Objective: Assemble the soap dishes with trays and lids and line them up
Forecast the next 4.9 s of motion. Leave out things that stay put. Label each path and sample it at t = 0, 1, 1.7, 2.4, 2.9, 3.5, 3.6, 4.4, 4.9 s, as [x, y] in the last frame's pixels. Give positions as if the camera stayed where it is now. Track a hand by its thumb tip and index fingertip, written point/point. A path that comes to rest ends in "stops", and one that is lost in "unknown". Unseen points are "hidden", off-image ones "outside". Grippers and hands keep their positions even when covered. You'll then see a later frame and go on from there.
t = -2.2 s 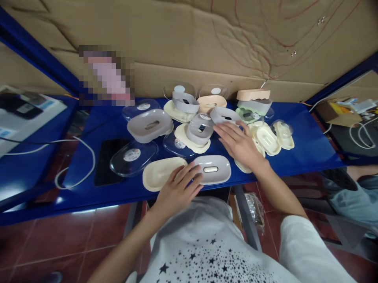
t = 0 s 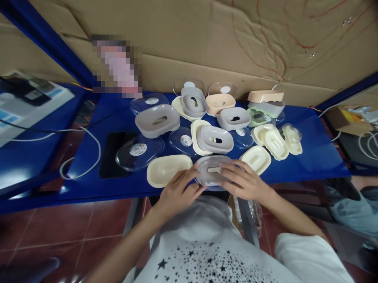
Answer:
grey soap dish with cream tray: [213, 171] [212, 168] [213, 170] [215, 170] [216, 168] [217, 168] [217, 168] [301, 151] [317, 143]
clear lid with sticker: [215, 171] [213, 166] [214, 168] [216, 167] [217, 165] [218, 165] [218, 165] [302, 150] [318, 141]
cream oval tray: [168, 171] [168, 171] [168, 171] [168, 171] [168, 171] [178, 169] [171, 168] [171, 169] [187, 176]
left hand: [204, 185]/[198, 188] [205, 181]/[200, 171] [206, 183]/[203, 171] [205, 181]/[206, 170] [171, 154]/[177, 140] [178, 166]/[183, 155] [181, 183]/[185, 172] [177, 182]/[181, 175] [185, 193]/[191, 186]
right hand: [221, 185]/[221, 185] [219, 181]/[208, 178] [218, 185]/[208, 178] [220, 184]/[212, 176] [229, 180]/[228, 169] [250, 166]/[241, 154] [252, 163]/[245, 151] [277, 166]/[307, 156] [310, 148]/[323, 143]

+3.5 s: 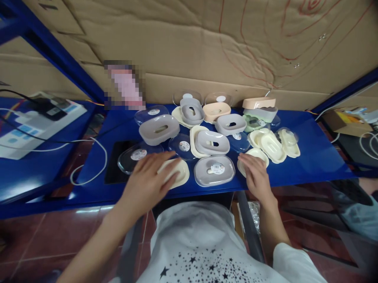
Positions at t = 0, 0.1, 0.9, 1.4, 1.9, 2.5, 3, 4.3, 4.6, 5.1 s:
grey soap dish with cream tray: [214, 171] [214, 171] [294, 153] [313, 145] [314, 148] stops
clear lid with sticker: [216, 169] [216, 169] [296, 152] [313, 143] [315, 146] stops
grey slotted soap dish: [213, 143] [213, 143] [213, 143] [213, 143] [220, 145] [245, 139] [215, 168] [211, 173] [203, 172] [199, 173]
cream oval tray: [196, 141] [196, 141] [196, 141] [196, 141] [202, 144] [223, 159] [203, 183] [211, 170] [204, 172] hidden
clear lid with sticker: [182, 146] [182, 146] [182, 146] [182, 146] [182, 146] [182, 146] [182, 146] [183, 142] [209, 160] [200, 171]
cream oval tray: [175, 172] [169, 172] [170, 173] [185, 180] [157, 181] stops
left hand: [176, 170]/[181, 159] [179, 187]/[183, 176] [176, 186]/[179, 179] [183, 197]/[189, 190] [208, 166]/[208, 148] [212, 175]/[217, 172] [192, 187]/[191, 173] [201, 193]/[204, 183] [192, 187]/[192, 180] [188, 185]/[189, 172]
right hand: [246, 169]/[236, 157] [248, 166]/[240, 155] [274, 168]/[301, 157] [307, 150]/[319, 145] [227, 155]/[222, 151] [256, 152]/[252, 145] [224, 182]/[215, 179] [185, 156]/[181, 136] [215, 173]/[204, 155] [207, 187]/[197, 171]

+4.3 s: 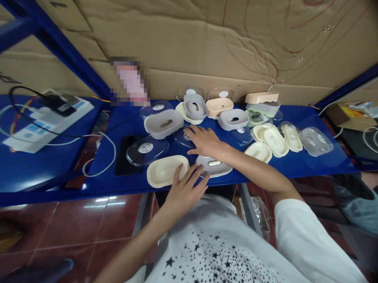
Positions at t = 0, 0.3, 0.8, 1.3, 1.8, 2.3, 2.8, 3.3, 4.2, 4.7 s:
grey slotted soap dish: [214, 165] [207, 164] [203, 165] [218, 155] [218, 155] [218, 155] [218, 155] [218, 155] [218, 155] [200, 140]
clear lid with sticker: [187, 137] [212, 153] [204, 164] [218, 153] [218, 153] [218, 153] [218, 153] [218, 153] [218, 153] [200, 137]
cream oval tray: [167, 171] [167, 171] [167, 171] [172, 174] [165, 181] [176, 171] [179, 169] hidden hidden hidden
grey slotted soap dish: [164, 123] [164, 123] [164, 123] [164, 123] [168, 165] [174, 171] [178, 170] [179, 167] [174, 172] [201, 165]
clear lid with sticker: [147, 150] [147, 150] [147, 150] [147, 150] [147, 150] [147, 150] [166, 157] [178, 164] [174, 169] [200, 162]
left hand: [205, 185]/[207, 176] [196, 179]/[196, 172] [192, 177]/[194, 165] [174, 186]/[176, 174] [170, 185]/[150, 167] [157, 178]/[155, 160] [164, 164]/[165, 152] [178, 180]/[185, 172] [176, 183]/[174, 168] [200, 179]/[196, 159]
right hand: [189, 150]/[185, 131] [218, 166]/[208, 148] [211, 180]/[201, 164] [204, 144]/[192, 139] [180, 168]/[173, 169] [188, 181]/[172, 180] [193, 180]/[186, 161] [195, 177]/[185, 162] [202, 178]/[195, 167] [216, 153]/[209, 137]

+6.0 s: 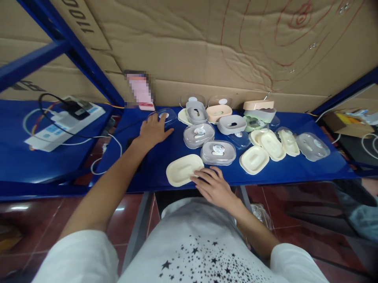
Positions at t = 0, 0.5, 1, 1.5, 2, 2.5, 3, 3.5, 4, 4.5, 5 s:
clear lid with sticker: [165, 117] [167, 145] [176, 155] [168, 146] [168, 146] [168, 146] [169, 145] [167, 140] [171, 138] [180, 162] [184, 163]
grey slotted soap dish: [232, 124] [232, 124] [232, 124] [232, 124] [232, 124] [207, 156] [184, 165] [182, 164] [181, 166] [181, 164] [184, 165]
left hand: [171, 129]/[165, 113] [171, 151]/[164, 139] [180, 164]/[175, 154] [175, 163]/[174, 149] [187, 184]/[190, 172] [175, 175]/[175, 158] [165, 150]/[167, 142] [164, 148]/[165, 141] [176, 147]/[170, 134] [174, 178]/[181, 160] [184, 177]/[186, 160]
right hand: [198, 186]/[190, 178] [200, 182]/[193, 170] [202, 181]/[196, 166] [259, 161]/[255, 154] [257, 139]/[253, 130] [220, 160]/[214, 153] [192, 178]/[183, 175] [184, 178]/[179, 173] [186, 179]/[175, 173] [188, 177]/[186, 156] [191, 177]/[187, 160]

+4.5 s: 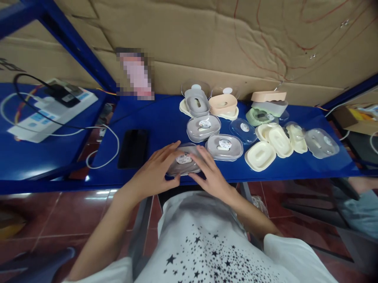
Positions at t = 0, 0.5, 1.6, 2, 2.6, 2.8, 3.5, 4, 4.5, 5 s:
grey slotted soap dish: [204, 128] [204, 128] [204, 128] [190, 133] [157, 112] stops
clear lid with sticker: [204, 125] [204, 125] [204, 125] [189, 130] [157, 109] stops
grey slotted soap dish: [224, 148] [224, 148] [224, 148] [224, 148] [201, 140] [198, 141] [172, 129] stops
clear lid with sticker: [224, 145] [224, 145] [224, 145] [224, 145] [200, 137] [197, 139] [171, 126] stops
clear lid with sticker: [184, 158] [188, 160] [245, 181] [248, 153] [210, 175] [207, 171] [173, 154] [164, 154] stops
grey slotted soap dish: [185, 160] [188, 161] [243, 181] [246, 154] [209, 176] [206, 172] [174, 155] [163, 157] stops
grey slotted soap dish: [197, 101] [197, 101] [197, 101] [197, 101] [197, 101] [197, 101] [197, 103] [210, 163] [207, 167] [219, 149]
cream oval tray: [184, 107] [184, 107] [184, 107] [184, 107] [184, 107] [184, 107] [184, 107] [184, 107] [200, 120] [224, 164]
left hand: [177, 175]/[185, 156] [187, 173]/[190, 156] [219, 174]/[228, 150] [183, 143]/[189, 131] [197, 152]/[201, 140] [198, 150]/[199, 141] [175, 167]/[180, 151] [209, 178]/[214, 168] [203, 180]/[208, 175] [217, 161]/[220, 157]
right hand: [191, 174]/[191, 153] [195, 174]/[192, 157] [241, 200]/[255, 173] [243, 171]/[257, 146] [213, 192]/[209, 167] [209, 189]/[210, 160] [198, 123]/[196, 112] [230, 153]/[224, 152] [206, 130]/[204, 129] [240, 164]/[236, 145]

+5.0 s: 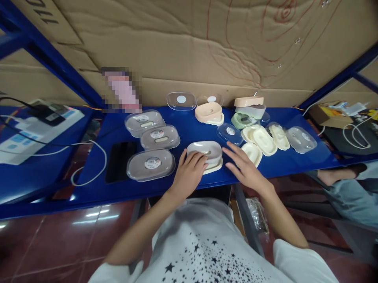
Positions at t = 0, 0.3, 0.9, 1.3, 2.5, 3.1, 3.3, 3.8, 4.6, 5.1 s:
grey slotted soap dish: [204, 153] [206, 161] [199, 161] [200, 163] [188, 143] [186, 139] stops
cream oval tray: [213, 167] [205, 161] [200, 162] [201, 163] hidden hidden hidden hidden hidden hidden
clear lid with sticker: [230, 133] [230, 133] [225, 136] [218, 137] [191, 139] [188, 136] stops
peach slotted soap dish: [208, 112] [208, 112] [208, 112] [208, 112] [208, 112] [210, 136] [202, 162] [202, 164] [203, 170] [198, 166]
cream oval tray: [215, 121] [215, 121] [215, 121] [215, 121] [215, 121] [215, 121] [215, 121] [213, 117] [207, 187] [198, 166]
left hand: [206, 165]/[208, 161] [203, 176]/[208, 168] [194, 176]/[201, 169] [194, 176]/[196, 168] [192, 176]/[198, 163] [194, 178]/[194, 167] [195, 180]/[201, 172] [195, 179]/[197, 174] [207, 191]/[205, 180] [198, 184]/[198, 176]
right hand: [227, 165]/[221, 148] [220, 172]/[210, 164] [226, 153]/[224, 144] [221, 147]/[220, 136] [206, 143]/[200, 127] [213, 149]/[207, 141] [208, 175]/[199, 171] [222, 123]/[220, 123] [217, 183]/[211, 165] [221, 161]/[213, 151]

